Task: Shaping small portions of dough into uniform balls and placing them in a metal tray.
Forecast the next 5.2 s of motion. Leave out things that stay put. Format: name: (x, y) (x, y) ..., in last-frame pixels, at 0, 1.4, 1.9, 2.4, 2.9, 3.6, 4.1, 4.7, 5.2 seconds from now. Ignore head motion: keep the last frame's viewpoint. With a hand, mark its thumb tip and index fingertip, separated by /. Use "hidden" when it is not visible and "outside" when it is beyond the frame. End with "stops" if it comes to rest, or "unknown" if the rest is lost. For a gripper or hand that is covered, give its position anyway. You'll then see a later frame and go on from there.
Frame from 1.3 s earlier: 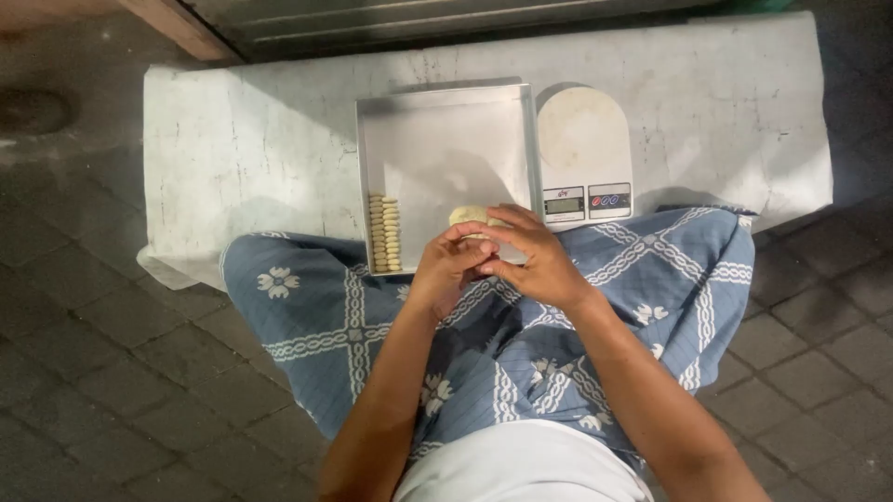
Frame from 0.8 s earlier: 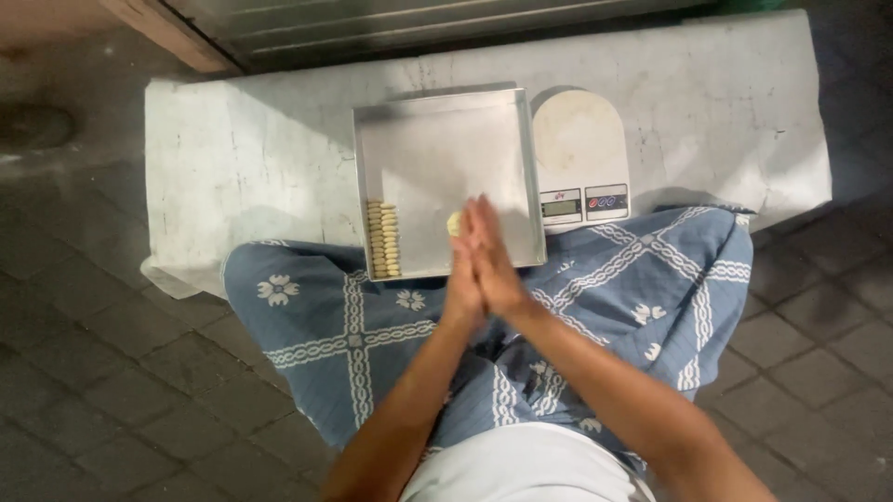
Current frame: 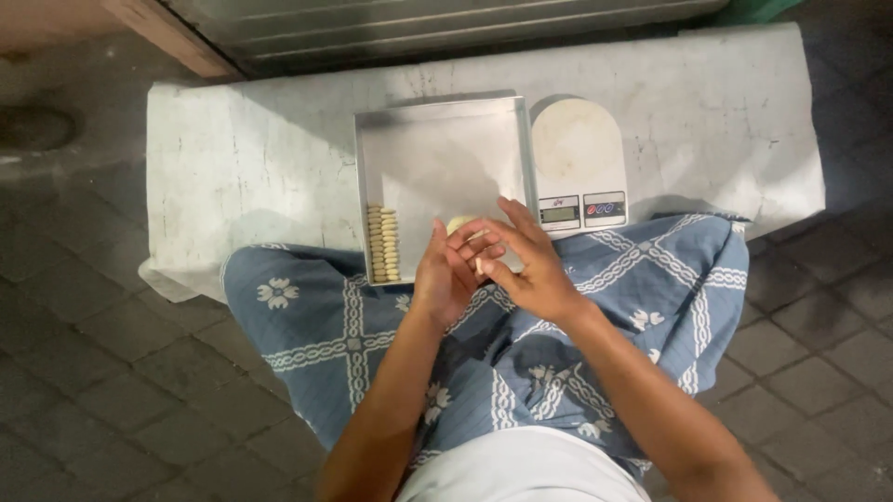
small dough piece: (480, 266) hidden (462, 273) (468, 272) (489, 256) (486, 249) (485, 251) (479, 245) (390, 199)
left hand: (429, 221)/(481, 220) (471, 243)/(502, 225) (414, 226)/(483, 214) (425, 225)/(474, 214) (487, 251)/(486, 244) (484, 248)/(483, 241) (484, 245)/(484, 242) (478, 239)/(477, 237) (467, 241)/(467, 235)
right hand: (482, 266)/(483, 222) (450, 272)/(458, 228) (471, 272)/(483, 217) (467, 287)/(465, 265) (488, 253)/(491, 245) (492, 254)/(493, 245) (490, 253)/(489, 246) (489, 245)/(488, 241) (405, 197)/(406, 197)

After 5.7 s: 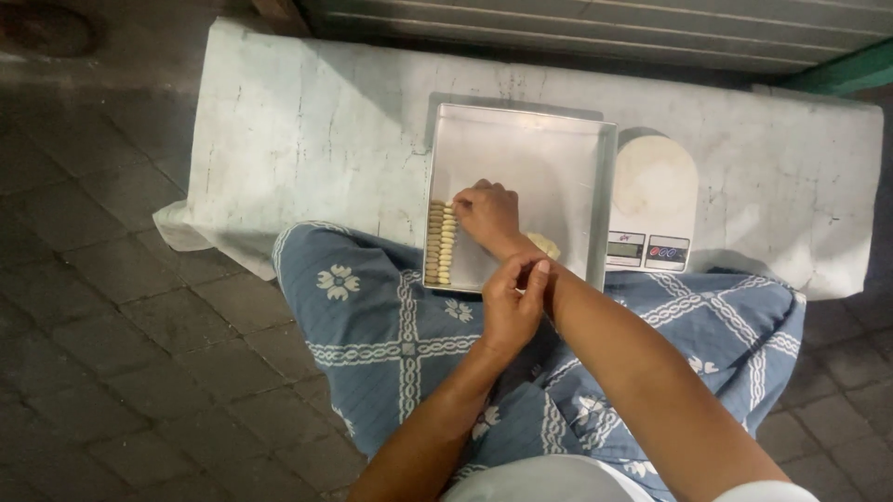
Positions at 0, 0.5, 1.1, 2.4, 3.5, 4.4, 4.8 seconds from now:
small dough piece: hidden hidden hidden hidden hidden (549, 259) (579, 231)
left hand: (547, 262)/(550, 258) (540, 262)/(542, 254) (510, 263)/(507, 251) (515, 259)/(507, 252) stops
right hand: (459, 205)/(459, 205) (532, 216)/(524, 204) (528, 275)/(530, 258) (537, 272)/(544, 267) (535, 273)/(542, 271) (548, 261)/(552, 248) (583, 233)/(578, 231)

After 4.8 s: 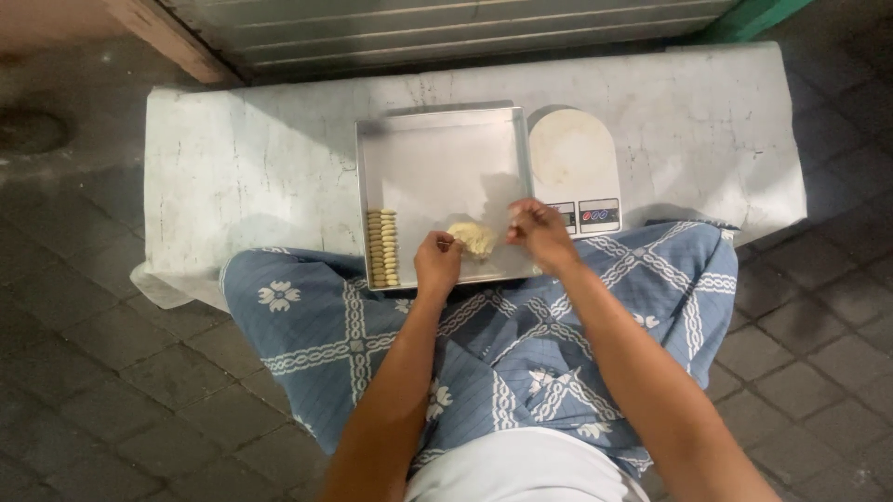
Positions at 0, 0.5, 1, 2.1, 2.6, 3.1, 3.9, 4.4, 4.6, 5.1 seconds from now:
small dough piece: (512, 212) (564, 175) (579, 171) hidden hidden (473, 246) (466, 256) (462, 262) (463, 269) hidden
left hand: (459, 244)/(452, 243) (461, 244)/(455, 242) (464, 245)/(456, 243) (473, 240)/(474, 241) (470, 237)/(479, 241) (465, 236)/(462, 229) (461, 246)/(476, 223) (457, 234)/(458, 213) (478, 248)/(463, 213) (445, 236)/(461, 217)
right hand: (514, 213)/(510, 212) (564, 175)/(578, 173) (633, 171)/(633, 162) (512, 216)/(509, 210) (475, 238)/(468, 231) (473, 248)/(475, 222) (489, 224)/(492, 200) (483, 263)/(482, 208) (502, 233)/(506, 191) (478, 232)/(490, 199)

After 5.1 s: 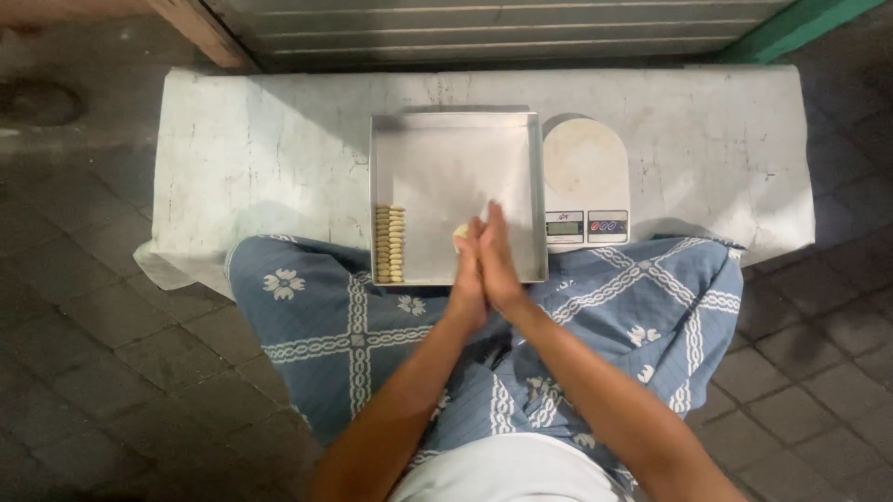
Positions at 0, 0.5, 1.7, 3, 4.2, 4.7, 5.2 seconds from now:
left hand: (457, 235)/(472, 217) (458, 237)/(487, 217) (490, 246)/(484, 218) (471, 241)/(462, 230) (465, 237)/(487, 228) (454, 229)/(482, 222) (461, 222)/(479, 223)
right hand: (488, 233)/(501, 200) (494, 212)/(512, 182) (485, 261)/(481, 240) (499, 253)/(501, 251) (495, 217)/(488, 199) (462, 257)/(472, 219) (482, 273)/(478, 247)

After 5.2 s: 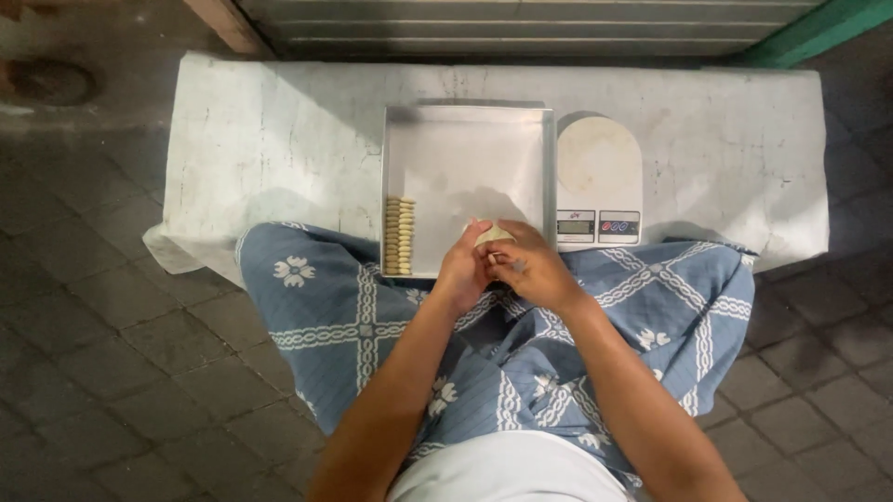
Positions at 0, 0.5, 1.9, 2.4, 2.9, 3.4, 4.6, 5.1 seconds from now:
small dough piece: (491, 258) (495, 261) hidden hidden (490, 258) (510, 248) hidden (425, 265)
left hand: (472, 221)/(489, 223) (471, 221)/(491, 224) (521, 252)/(526, 231) (476, 236)/(513, 215) (451, 218)/(491, 222) (507, 248)/(505, 240) (503, 237)/(499, 222) (514, 245)/(513, 230)
right hand: (490, 273)/(488, 247) (488, 274)/(487, 251) (541, 209)/(529, 188) (500, 223)/(517, 192) (495, 273)/(497, 238) (505, 260)/(506, 238) (498, 253)/(498, 246) (436, 266)/(430, 264)

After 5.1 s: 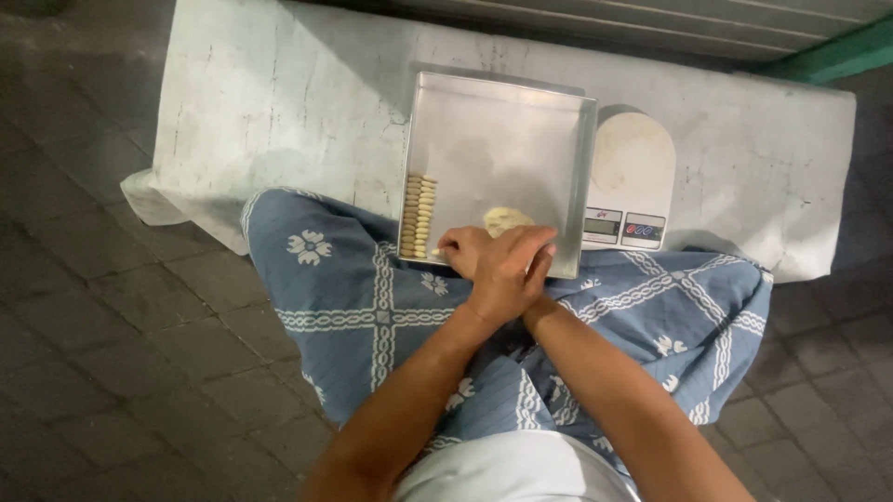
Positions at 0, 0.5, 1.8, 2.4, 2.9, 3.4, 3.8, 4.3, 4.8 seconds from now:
left hand: (555, 245)/(557, 229) (552, 242)/(554, 226) (524, 255)/(522, 229) (525, 251)/(519, 236) (523, 248)/(520, 237) stops
right hand: (445, 251)/(439, 249) (440, 256)/(434, 255) (534, 234)/(538, 230) (536, 246)/(543, 242) (539, 247)/(542, 241) (541, 245)/(544, 238) (533, 250)/(542, 249) (534, 249)/(538, 242) (538, 247)/(541, 239)

